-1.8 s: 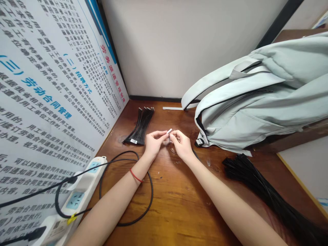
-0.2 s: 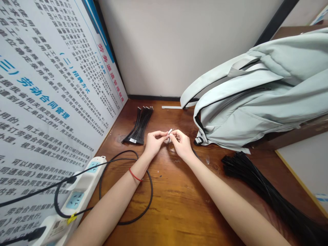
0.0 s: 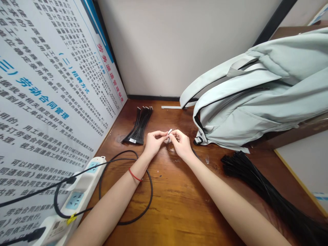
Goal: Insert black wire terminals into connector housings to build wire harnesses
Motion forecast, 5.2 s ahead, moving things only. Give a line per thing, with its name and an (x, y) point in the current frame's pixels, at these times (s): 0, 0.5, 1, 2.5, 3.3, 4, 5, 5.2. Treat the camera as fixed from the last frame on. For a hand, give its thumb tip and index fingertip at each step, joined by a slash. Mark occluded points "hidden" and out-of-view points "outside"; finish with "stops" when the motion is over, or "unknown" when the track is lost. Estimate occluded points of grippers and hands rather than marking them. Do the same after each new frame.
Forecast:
black wire harness with white connector: (171, 144) (169, 141) (170, 141) (181, 151) (177, 146) (174, 143) (168, 142) (167, 141)
left hand: (171, 136)/(169, 134) (165, 132)/(163, 129) (164, 130)/(161, 128) (161, 131)/(159, 130) stops
right hand: (169, 134)/(169, 137) (169, 136)/(168, 139) (167, 140)/(167, 143) (200, 175)/(198, 170) (186, 145)/(182, 146) (183, 133)/(182, 133) (162, 139)/(161, 136) (161, 134)/(161, 135)

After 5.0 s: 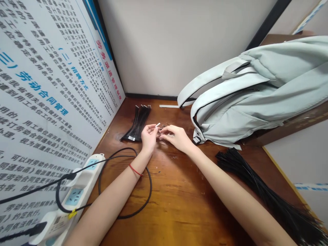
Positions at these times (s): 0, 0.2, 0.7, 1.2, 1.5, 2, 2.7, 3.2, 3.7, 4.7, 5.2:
left hand: (158, 127)/(156, 126) (159, 127)/(157, 126) (162, 128)/(160, 126) (162, 128)/(161, 126) (164, 129)/(161, 126) (165, 130)/(163, 127) (166, 130)/(164, 128) (164, 130)/(162, 128) (165, 131)/(164, 128) (159, 125)/(156, 124) (156, 125)/(154, 125)
right hand: (161, 136)/(160, 134) (160, 131)/(160, 133) (163, 129)/(163, 130) (162, 130)/(162, 131) (162, 130)/(163, 131) (163, 130)/(163, 132) (163, 129)/(164, 131) (163, 129)/(164, 130) (164, 130)/(165, 131) (166, 139)/(166, 141) (179, 150)/(174, 150)

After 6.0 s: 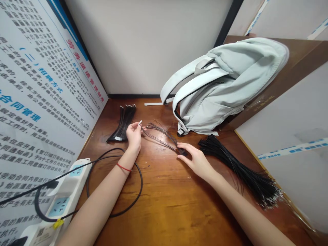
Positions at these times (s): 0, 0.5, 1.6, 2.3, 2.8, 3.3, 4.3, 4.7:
right hand: (179, 155)/(177, 148) (181, 152)/(177, 145) (171, 139)/(170, 142) (166, 134)/(164, 131) (168, 121)/(170, 126) (170, 123)/(170, 125) (152, 125)/(151, 127) (159, 117)/(158, 118)

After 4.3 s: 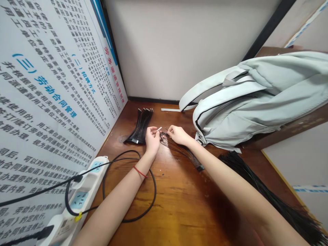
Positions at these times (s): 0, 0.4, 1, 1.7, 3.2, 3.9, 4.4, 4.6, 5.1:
black wire harness with white connector: (177, 146) (175, 145) (172, 143) (171, 143) (172, 144) (176, 142) (177, 145) stops
left hand: (158, 132)/(156, 129) (159, 131)/(156, 129) (162, 130)/(162, 127) (165, 130)/(162, 128) (168, 132)/(166, 130) (162, 129)/(160, 127) (162, 128)/(158, 127) stops
right hand: (169, 132)/(168, 134) (177, 125)/(176, 126) (169, 126)/(167, 128) (165, 130)/(165, 132) (166, 131)/(166, 133) (172, 139)/(170, 140) (179, 141)/(175, 142) (182, 139)/(177, 138) (197, 159)/(192, 155)

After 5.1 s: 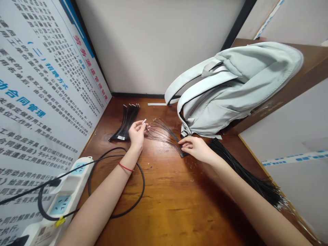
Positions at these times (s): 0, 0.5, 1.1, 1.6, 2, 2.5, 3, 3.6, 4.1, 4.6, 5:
black wire harness with white connector: (165, 135) (164, 135) (162, 137) (159, 137) stops
left hand: (147, 122)/(143, 122) (146, 121)/(143, 122) (146, 122)/(144, 121) (148, 123)/(146, 121) (149, 123)/(147, 121) (151, 124)/(148, 122) stops
right hand: (183, 149)/(178, 145) (180, 145)/(176, 144) (152, 130)/(151, 131) (152, 125)/(151, 127) stops

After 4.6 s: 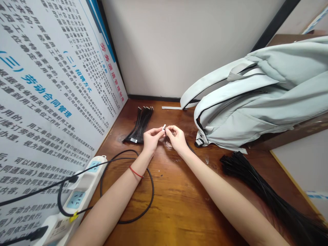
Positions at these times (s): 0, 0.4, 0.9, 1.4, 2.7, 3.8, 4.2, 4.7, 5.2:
black wire harness with white connector: (169, 143) (169, 143) (169, 143) (169, 144) (169, 144) (171, 145) (170, 143) (175, 142) (179, 144)
right hand: (165, 129)/(165, 130) (165, 129)/(166, 131) (166, 130)/(166, 132) (166, 130)/(166, 132) (166, 130)/(166, 130) (166, 130)/(167, 132) (166, 131)/(166, 133) (172, 141)/(171, 142) (190, 152)/(189, 155)

